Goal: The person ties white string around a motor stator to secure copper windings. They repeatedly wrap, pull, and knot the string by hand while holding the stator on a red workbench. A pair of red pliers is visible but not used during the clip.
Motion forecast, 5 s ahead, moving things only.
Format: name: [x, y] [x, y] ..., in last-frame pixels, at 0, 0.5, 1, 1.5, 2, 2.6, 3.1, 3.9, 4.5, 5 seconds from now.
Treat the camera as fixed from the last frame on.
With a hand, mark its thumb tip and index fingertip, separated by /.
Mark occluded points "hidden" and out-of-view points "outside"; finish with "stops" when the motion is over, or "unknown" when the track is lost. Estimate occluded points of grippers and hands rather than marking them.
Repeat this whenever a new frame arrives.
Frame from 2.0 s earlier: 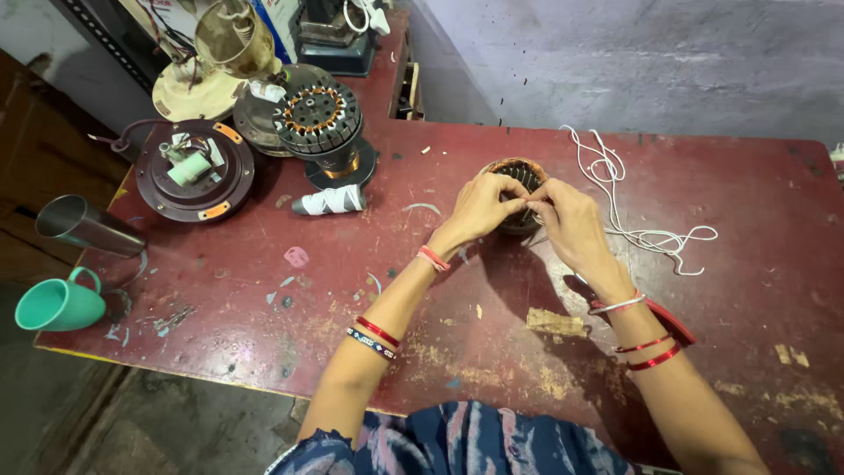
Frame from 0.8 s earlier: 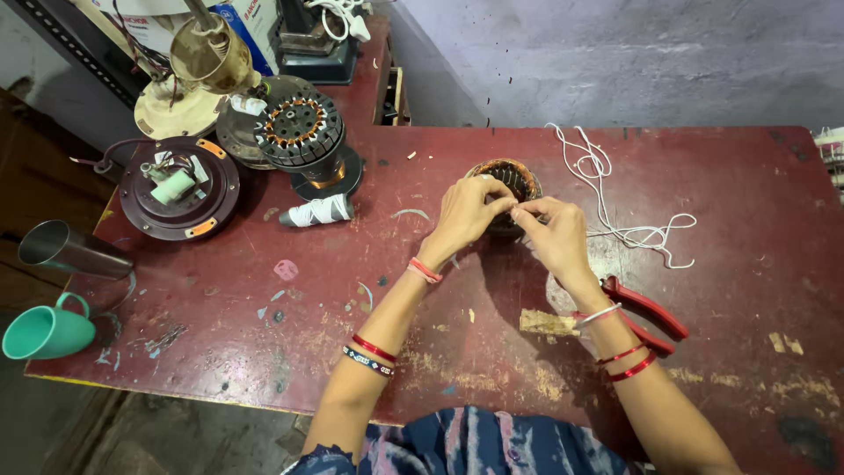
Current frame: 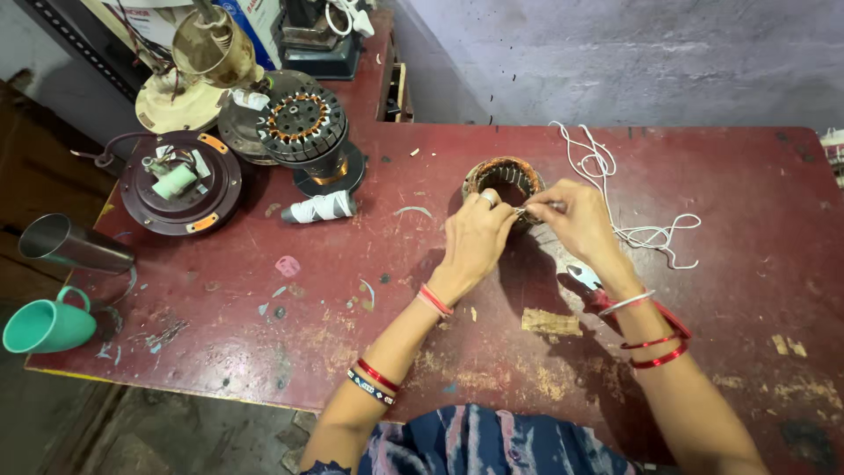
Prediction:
left hand: [513, 217]/[509, 215] [517, 239]/[514, 237] [523, 239]/[518, 233] [523, 233]/[510, 233] [509, 222]/[501, 228] [508, 226]/[502, 224] [494, 216]/[500, 211] [503, 210]/[506, 212] [516, 207]/[514, 209] [517, 198]/[513, 204]
right hand: [528, 208]/[529, 201] [514, 200]/[523, 195] [515, 198]/[523, 194] [532, 207]/[536, 199] [530, 221]/[535, 213] [531, 223]/[534, 214] [531, 233]/[534, 223] [531, 240]/[534, 240] [531, 231]/[528, 221] [525, 213]/[519, 210]

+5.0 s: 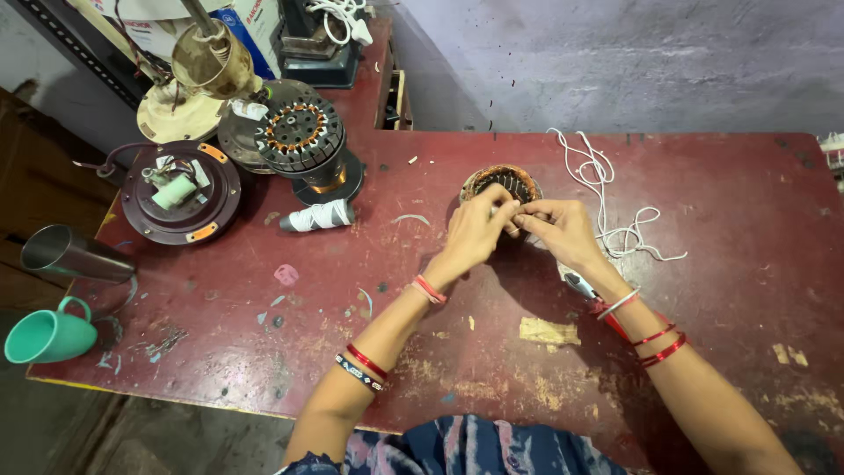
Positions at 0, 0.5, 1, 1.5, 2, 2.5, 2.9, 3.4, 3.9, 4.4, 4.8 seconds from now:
long white string: [603, 205] [602, 206] [603, 206] [603, 205] [603, 205] [600, 205] [600, 205] [600, 185] [600, 171] [591, 180] [593, 166]
left hand: [512, 203]/[508, 209] [508, 220]/[493, 194] [509, 221]/[491, 196] [509, 222]/[498, 205] [510, 220]/[510, 213] [506, 220]/[502, 214] [509, 218]/[506, 214] [496, 242]/[500, 237] [518, 247]/[501, 239] [532, 240]/[537, 220] [534, 235]/[539, 226]
right hand: [521, 218]/[515, 214] [525, 224]/[519, 216] [526, 227]/[522, 218] [520, 227]/[522, 217] [520, 223]/[525, 218] [518, 224]/[523, 216] [521, 221]/[523, 214] [536, 198]/[537, 195] [542, 198]/[548, 192] [592, 191]/[601, 185] [570, 193]/[578, 189]

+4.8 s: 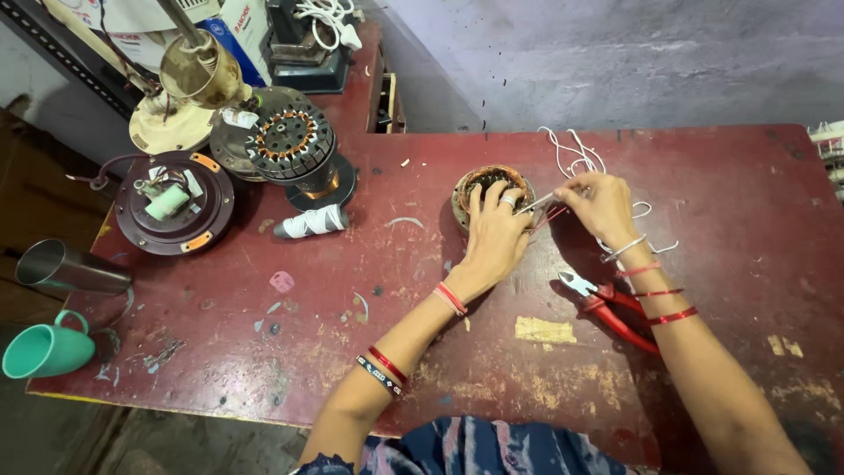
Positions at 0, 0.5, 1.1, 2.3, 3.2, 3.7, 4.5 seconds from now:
long white string: [580, 164] [590, 202] [583, 194] [564, 208] [551, 203] [545, 211] [539, 199]
left hand: [524, 235]/[529, 225] [502, 238]/[503, 199] [476, 239]/[499, 216] [506, 209]/[513, 198] [508, 218]/[518, 204] [515, 236]/[517, 228] [519, 228]/[521, 216]
right hand: [558, 192]/[566, 187] [532, 256]/[538, 252] [502, 233]/[501, 228] [565, 190]/[573, 186] [546, 170]/[555, 165] [546, 201]/[553, 199] [500, 278]/[508, 278]

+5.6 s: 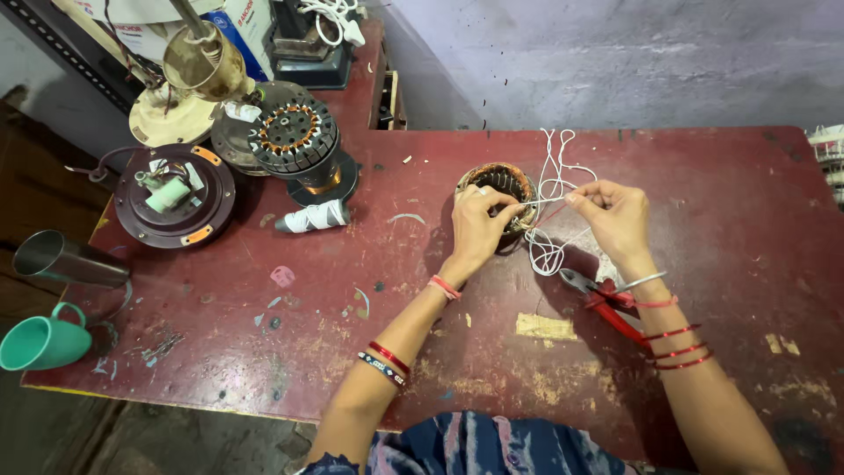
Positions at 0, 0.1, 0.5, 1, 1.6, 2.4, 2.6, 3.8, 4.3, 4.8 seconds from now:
long white string: [545, 211] [542, 211] [547, 208] [546, 207] [545, 206] [539, 204] [540, 206] [612, 172] [616, 170] [620, 171]
left hand: [520, 207]/[512, 207] [522, 207]/[513, 208] [515, 215]/[531, 210] [531, 231]/[528, 224] [525, 232]/[528, 219] [510, 220]/[509, 213] [513, 214]/[508, 213] [517, 210]/[513, 208] [515, 212]/[512, 208] [500, 225]/[495, 221]
right hand: [570, 198]/[573, 197] [573, 194]/[577, 195] [570, 180]/[577, 178] [551, 188]/[559, 189] [532, 264]/[540, 258] [546, 201]/[536, 201] [565, 194]/[563, 192] [631, 208]/[623, 201] [614, 217]/[615, 212] [663, 191]/[663, 190]

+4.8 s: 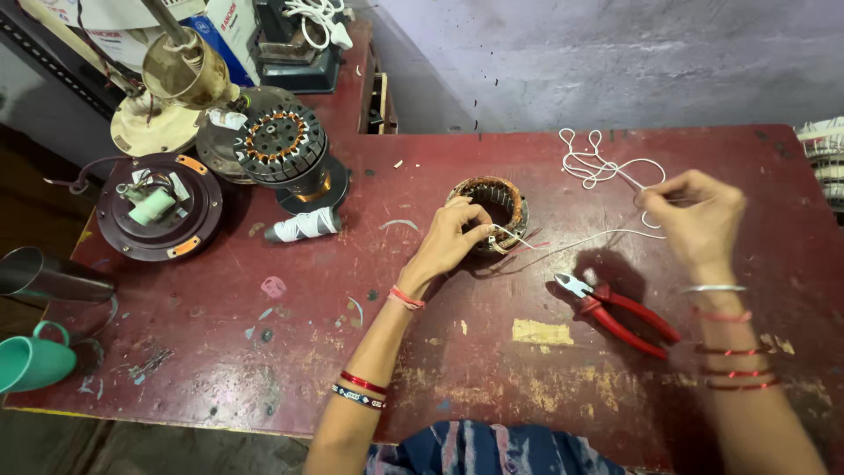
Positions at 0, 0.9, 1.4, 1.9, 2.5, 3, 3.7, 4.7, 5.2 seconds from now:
long white string: [607, 173] [605, 175] [602, 175] [607, 178] [607, 176] [610, 177] [606, 172] [577, 178] [600, 170]
left hand: [489, 229]/[484, 226] [485, 225]/[484, 221] [486, 226]/[482, 223] [486, 227]/[483, 224] [486, 226]/[483, 223] [487, 223]/[486, 218] [477, 221]/[474, 221] [478, 220]/[472, 220] [480, 213]/[476, 212]
right hand: [649, 192]/[650, 191] [567, 248]/[568, 245] [565, 245]/[562, 242] [540, 247]/[543, 243] [532, 251]/[541, 250] [511, 249]/[520, 250] [493, 220]/[496, 214] [606, 171]/[604, 156] [536, 213]/[524, 207]

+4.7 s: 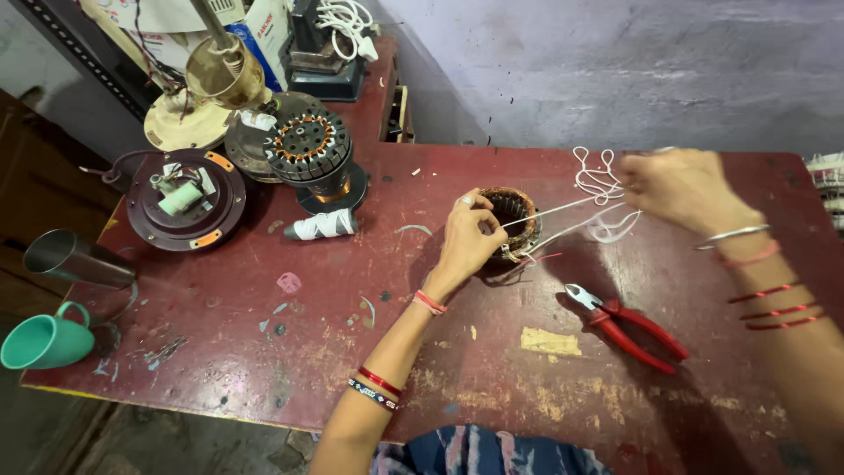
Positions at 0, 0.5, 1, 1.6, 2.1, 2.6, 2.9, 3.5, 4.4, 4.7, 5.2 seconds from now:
long white string: [600, 198] [624, 191] [605, 199] [607, 200] [601, 199] [612, 195] [610, 194] [606, 196] [576, 229] [562, 234] [549, 232]
right hand: [629, 192]/[627, 178] [558, 229]/[546, 222] [506, 219]/[502, 218] [507, 222]/[503, 219] [506, 207]/[505, 206] [531, 199]/[520, 180] [524, 209]/[519, 180] [529, 242]/[521, 227] [827, 140]/[817, 148] [691, 205]/[687, 196] [551, 238]/[555, 226]

